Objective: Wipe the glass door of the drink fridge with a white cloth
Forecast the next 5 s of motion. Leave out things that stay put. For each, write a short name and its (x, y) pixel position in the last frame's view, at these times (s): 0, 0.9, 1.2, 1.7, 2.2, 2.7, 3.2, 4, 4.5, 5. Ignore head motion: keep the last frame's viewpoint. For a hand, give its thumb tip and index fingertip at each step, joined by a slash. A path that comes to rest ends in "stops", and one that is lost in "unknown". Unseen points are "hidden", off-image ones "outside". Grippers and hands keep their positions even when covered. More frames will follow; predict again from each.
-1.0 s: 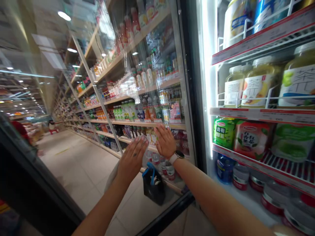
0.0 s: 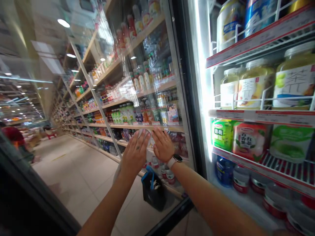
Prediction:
white cloth: (133, 155) (130, 180) (116, 141) (123, 186) (133, 148) (135, 165) (137, 186) (133, 167) (137, 185) (123, 158)
left hand: (144, 146)/(150, 134) (139, 173)/(149, 161) (121, 146)/(124, 130) (136, 175)/(145, 163) (139, 149)/(145, 136) (146, 155)/(154, 143) (149, 179)/(158, 167) (145, 159)/(152, 147) (147, 178)/(157, 167) (133, 150)/(139, 135)

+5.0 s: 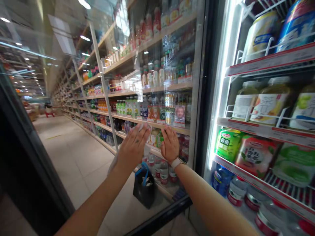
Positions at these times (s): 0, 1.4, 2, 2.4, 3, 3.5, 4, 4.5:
white cloth: (131, 148) (122, 158) (128, 178) (143, 139) (139, 167) (147, 134) (143, 150) (145, 147)
left hand: (141, 142)/(151, 129) (125, 158)/(134, 146) (135, 173)/(147, 163) (147, 138)/(154, 124) (154, 158)/(162, 146) (149, 131)/(156, 115) (156, 141)/(165, 129) (156, 140)/(166, 128)
right hand: (163, 142)/(161, 128) (163, 143)/(162, 129) (163, 142)/(161, 129) (163, 142)/(160, 128) (163, 142)/(161, 128) (164, 142)/(161, 128) (165, 141)/(166, 127) (181, 132)/(186, 120)

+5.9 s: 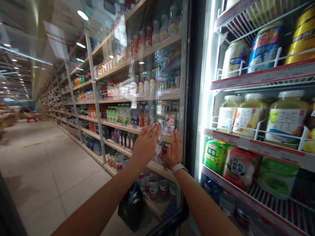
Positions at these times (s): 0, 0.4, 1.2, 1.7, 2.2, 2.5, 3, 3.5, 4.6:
white cloth: (152, 146) (144, 170) (85, 149) (68, 166) (43, 213) (63, 150) (52, 179) (53, 196) (56, 216)
left hand: (153, 143)/(162, 129) (161, 160)/(168, 148) (91, 142)/(101, 122) (89, 157)/(98, 138) (77, 190)/(95, 177) (71, 150)/(80, 130) (78, 168)/(90, 150) (78, 182)/(93, 166) (79, 196)/(98, 182)
right hand: (169, 145)/(172, 132) (169, 144)/(172, 132) (157, 146)/(156, 130) (104, 158)/(103, 139) (104, 157)/(102, 138) (104, 157)/(102, 138) (105, 157)/(102, 138) (104, 157)/(103, 138) (108, 174)/(108, 156)

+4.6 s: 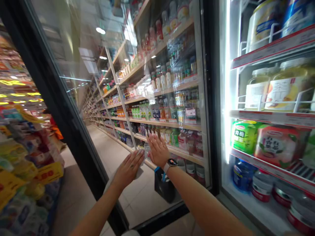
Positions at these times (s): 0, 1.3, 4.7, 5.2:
left hand: (134, 163)/(145, 154) (140, 167)/(148, 158) unknown

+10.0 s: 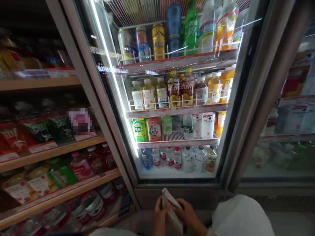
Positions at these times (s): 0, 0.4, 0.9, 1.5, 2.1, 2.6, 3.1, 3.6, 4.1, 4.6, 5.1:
white cloth: (171, 206) (174, 193) (172, 192) (175, 190) (176, 188) (168, 186) (174, 190) (174, 194) (177, 202) (172, 199) (190, 136)
right hand: (170, 206)/(174, 208) (174, 191)/(177, 192) (178, 179)/(180, 180) (178, 180)/(179, 180) (178, 161)/(178, 161) (177, 173)/(174, 164) (179, 177)/(179, 178) (182, 174)/(175, 182) (185, 189)/(190, 192) (179, 198)/(173, 194) (186, 144)/(187, 136)

